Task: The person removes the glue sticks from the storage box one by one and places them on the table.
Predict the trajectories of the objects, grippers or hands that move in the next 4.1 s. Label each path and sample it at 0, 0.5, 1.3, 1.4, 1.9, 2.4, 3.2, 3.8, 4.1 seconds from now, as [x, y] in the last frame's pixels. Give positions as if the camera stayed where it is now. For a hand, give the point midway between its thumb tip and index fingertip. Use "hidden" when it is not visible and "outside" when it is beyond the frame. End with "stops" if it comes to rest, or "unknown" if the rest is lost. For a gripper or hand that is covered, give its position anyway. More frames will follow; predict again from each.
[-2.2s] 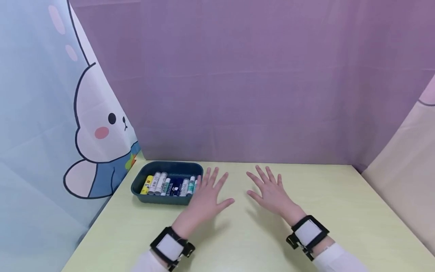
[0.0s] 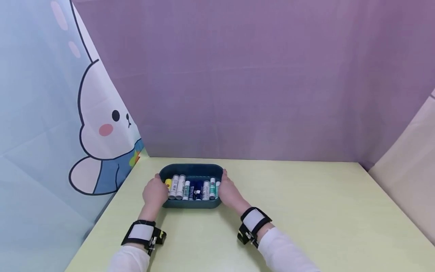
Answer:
dark teal storage box: hidden [204, 189] [221, 190] stops

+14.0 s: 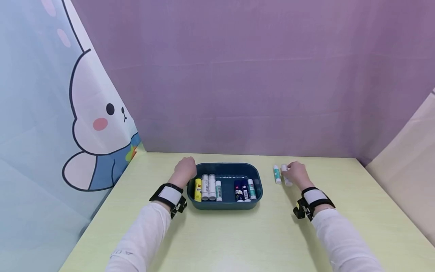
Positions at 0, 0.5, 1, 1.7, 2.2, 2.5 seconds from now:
right hand: [285, 171] [284, 170] [285, 169] [285, 168] [285, 163] [280, 147]

